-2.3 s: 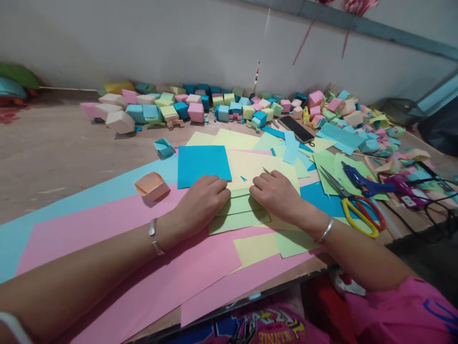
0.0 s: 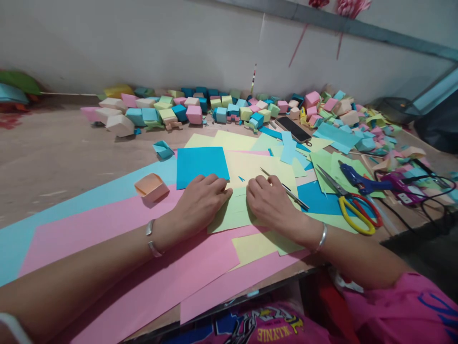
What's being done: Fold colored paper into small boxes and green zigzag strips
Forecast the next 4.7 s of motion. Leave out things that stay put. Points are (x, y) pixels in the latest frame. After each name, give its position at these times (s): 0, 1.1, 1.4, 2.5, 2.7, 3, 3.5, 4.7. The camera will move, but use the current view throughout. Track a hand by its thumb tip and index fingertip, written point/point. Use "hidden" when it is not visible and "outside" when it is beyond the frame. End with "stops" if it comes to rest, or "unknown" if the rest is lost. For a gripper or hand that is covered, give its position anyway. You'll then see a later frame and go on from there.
folded light green paper strip: (238, 199) (239, 200) (241, 199) (238, 193) (229, 185) (220, 174) (221, 176) (217, 199)
left hand: (225, 196)/(228, 197) (222, 193)/(224, 197) (220, 194)/(218, 202) (228, 190)/(225, 190) (226, 186)/(221, 186) (220, 173)/(217, 174) (215, 173)/(214, 181) (223, 179)/(218, 190)
right hand: (254, 196)/(252, 199) (261, 187)/(260, 194) (261, 193)/(262, 196) (253, 190)/(252, 189) (241, 183)/(243, 181) (228, 167)/(230, 167) (227, 163)/(232, 165) (224, 169)/(233, 176)

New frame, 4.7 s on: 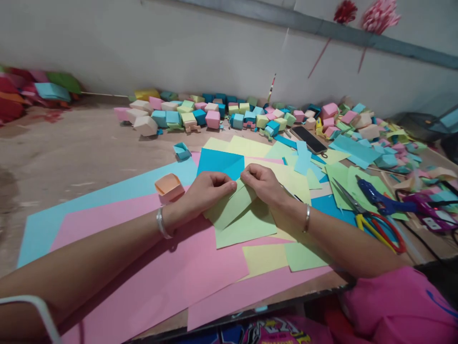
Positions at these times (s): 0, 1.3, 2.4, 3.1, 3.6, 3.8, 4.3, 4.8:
folded light green paper strip: (231, 204) (232, 171) (230, 164) (238, 165) (239, 169) (239, 170) (239, 175) (236, 182)
left hand: (239, 185)/(233, 195) (222, 168)/(217, 169) (223, 168)/(222, 164) (224, 172)/(224, 163) (231, 176)/(230, 178) (232, 177)/(234, 176) (235, 179)/(230, 192) (238, 185)/(232, 192)
right hand: (241, 174)/(248, 182) (247, 171)/(251, 169) (250, 163)/(252, 165) (250, 161)/(258, 148) (252, 159)/(255, 161) (253, 158)/(255, 163) (250, 162)/(253, 168) (248, 165)/(253, 169)

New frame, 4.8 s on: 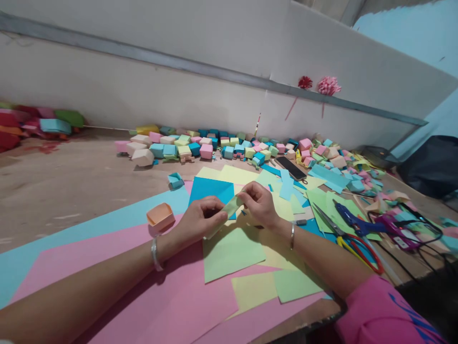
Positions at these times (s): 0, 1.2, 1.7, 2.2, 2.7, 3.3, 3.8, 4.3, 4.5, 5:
folded light green paper strip: (228, 210) (222, 222) (220, 234) (250, 181) (233, 193) (239, 204) (229, 212) (227, 217) (225, 221) (225, 222)
slim metal craft knife: (296, 223) (296, 223) (296, 223) (296, 223) (296, 223) (270, 195) (286, 204) stops
left hand: (229, 213)/(224, 220) (233, 214)/(224, 225) (235, 230)/(220, 240) (237, 225)/(223, 241) (227, 203)/(225, 200) (223, 207)/(226, 204) (215, 215)/(217, 219) (211, 232)/(214, 226) (213, 229)/(214, 230) (213, 229)/(207, 237)
right hand: (239, 194)/(243, 197) (233, 198)/(237, 209) (232, 203)/(235, 208) (264, 169)/(268, 179) (248, 179)/(253, 191) (273, 198)/(271, 199) (245, 210)/(244, 213) (241, 222)/(237, 215) (243, 216)/(242, 222) (239, 224)/(239, 229)

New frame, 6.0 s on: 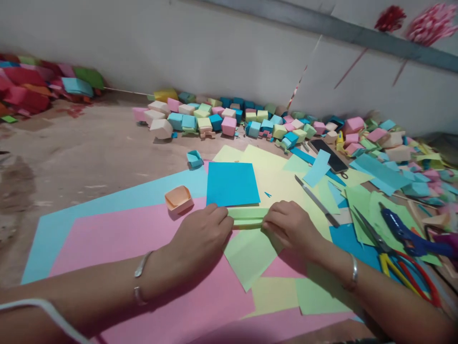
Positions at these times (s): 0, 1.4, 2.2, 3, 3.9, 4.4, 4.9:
left hand: (222, 226)/(221, 237) (226, 221)/(223, 230) (240, 233)/(240, 237) (245, 240)/(255, 231) (228, 239)/(232, 243) (229, 236)/(215, 251) (234, 221)/(229, 233)
right hand: (265, 222)/(267, 228) (267, 224)/(277, 232) (270, 234)/(268, 240) (280, 247)/(278, 247) (270, 243)/(262, 227) (272, 246)/(261, 231) (264, 228)/(262, 215)

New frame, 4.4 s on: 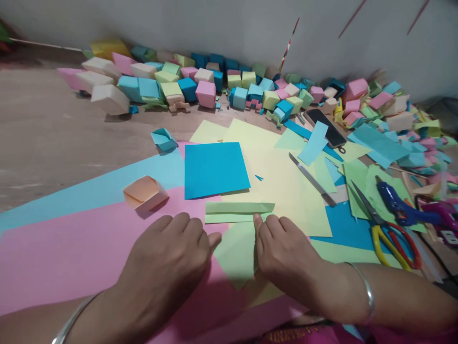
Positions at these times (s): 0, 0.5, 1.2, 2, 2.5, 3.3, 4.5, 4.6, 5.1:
folded light green paper strip: (238, 211) (237, 213) (252, 190) (231, 216) (233, 222) (235, 217) stops
left hand: (213, 234)/(198, 252) (218, 216)/(213, 229) (232, 235)/(215, 217) (219, 214)/(227, 210) (217, 234)/(212, 250) (199, 230)/(206, 239) (211, 228)/(213, 239) (215, 230)/(221, 237) (210, 237)/(224, 232)
right hand: (264, 236)/(252, 220) (255, 221)/(251, 205) (255, 219)/(265, 219) (257, 221)/(247, 223) (249, 229)/(251, 236) (257, 217)/(262, 223) (255, 221)/(256, 230) (250, 229)/(251, 232) (268, 236)/(262, 234)

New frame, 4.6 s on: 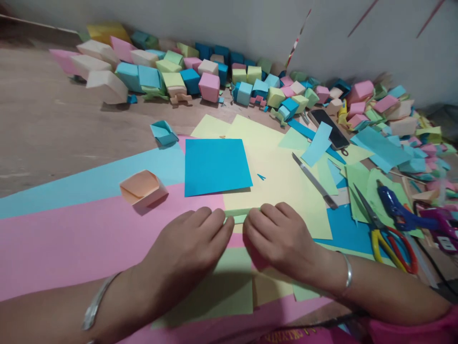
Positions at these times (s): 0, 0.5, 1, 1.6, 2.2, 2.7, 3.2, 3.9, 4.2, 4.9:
folded light green paper strip: (239, 216) (239, 215) (237, 216) (242, 216) (242, 214) (240, 207) (241, 220) (251, 278) (270, 299) (286, 303)
left hand: (215, 229)/(221, 236) (210, 236)/(224, 231) (195, 246)/(202, 258) (211, 233)/(213, 247) (220, 220)/(216, 234) (224, 214)/(220, 220) (225, 221)/(223, 230) (219, 284)/(223, 305) (225, 308)/(225, 326) (238, 289)/(225, 313)
right hand: (251, 229)/(251, 232) (269, 237)/(262, 235) (275, 238)/(270, 244) (275, 230)/(269, 241) (270, 218)/(267, 226) (260, 207)/(254, 209) (250, 218)/(250, 220) (278, 286)/(275, 298) (318, 305)/(302, 309) (354, 313)/(337, 319)

